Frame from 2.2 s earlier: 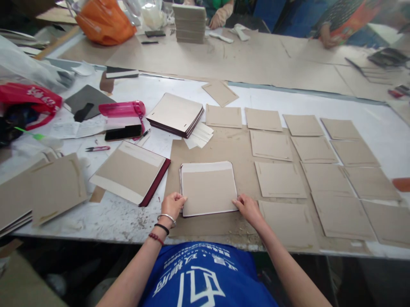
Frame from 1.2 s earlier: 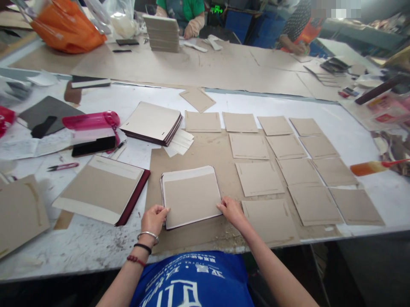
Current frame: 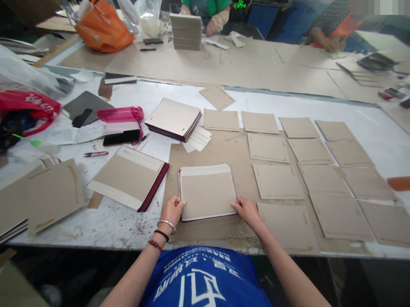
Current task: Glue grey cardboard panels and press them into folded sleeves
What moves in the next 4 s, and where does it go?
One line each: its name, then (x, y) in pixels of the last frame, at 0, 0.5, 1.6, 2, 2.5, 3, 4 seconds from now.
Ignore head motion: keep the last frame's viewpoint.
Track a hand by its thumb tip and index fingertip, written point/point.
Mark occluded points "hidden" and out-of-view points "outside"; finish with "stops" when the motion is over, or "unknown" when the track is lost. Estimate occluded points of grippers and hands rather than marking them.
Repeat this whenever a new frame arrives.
left hand: (185, 201)/(182, 206) (184, 203)/(183, 196) (185, 208)/(198, 196) (183, 208)/(197, 197) (191, 206)/(203, 200) (209, 207)/(208, 190) (207, 205)/(206, 186)
right hand: (234, 204)/(237, 208) (233, 204)/(236, 208) (234, 204)/(237, 209) (233, 204)/(236, 208) (233, 205)/(235, 207) (234, 205)/(236, 208) (218, 189)/(219, 175)

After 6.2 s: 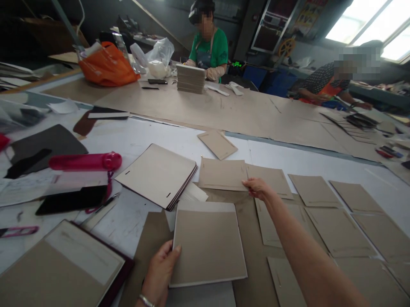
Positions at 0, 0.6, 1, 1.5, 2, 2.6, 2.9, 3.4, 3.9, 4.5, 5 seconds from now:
grey cardboard panel: (224, 174) (317, 266) outside hidden outside outside outside outside stops
left hand: (184, 246)/(184, 241) outside unknown
right hand: (243, 182)/(248, 183) outside unknown

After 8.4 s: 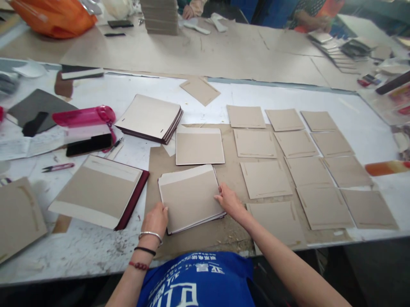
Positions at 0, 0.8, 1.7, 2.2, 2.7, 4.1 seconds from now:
grey cardboard panel: (191, 200) (194, 199) (191, 200) (190, 200) (189, 203) (204, 138)
cream sleeve board with maroon edge: (190, 197) (190, 197) (190, 197) (189, 197) (189, 199) (204, 135)
left hand: (165, 208)/(165, 211) (189, 209)/(185, 193) (172, 210)/(160, 198) (166, 209)/(164, 202) (164, 202)/(162, 201) (178, 160)/(180, 158)
right hand: (217, 197)/(218, 192) (218, 197)/(219, 194) (217, 188)/(217, 183) (215, 193)/(216, 187) (216, 192)/(217, 187) (222, 131)/(222, 132)

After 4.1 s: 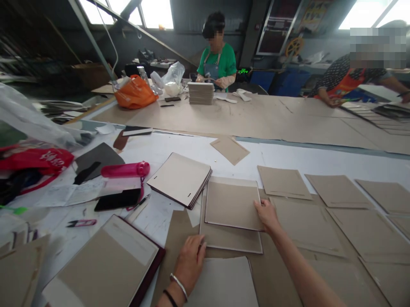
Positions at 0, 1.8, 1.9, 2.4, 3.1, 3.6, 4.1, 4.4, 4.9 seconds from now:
grey cardboard panel: (230, 149) (225, 139) (238, 139) (249, 268) outside outside outside outside outside
left hand: (203, 243)/(205, 237) (171, 174)/(157, 169) (171, 174)/(157, 168) (184, 293)/(189, 272) outside outside outside outside outside
right hand: (256, 201)/(255, 201) (234, 145)/(234, 144) (246, 137)/(245, 136) (281, 252)/(278, 250) outside/(248, 299) outside outside outside outside

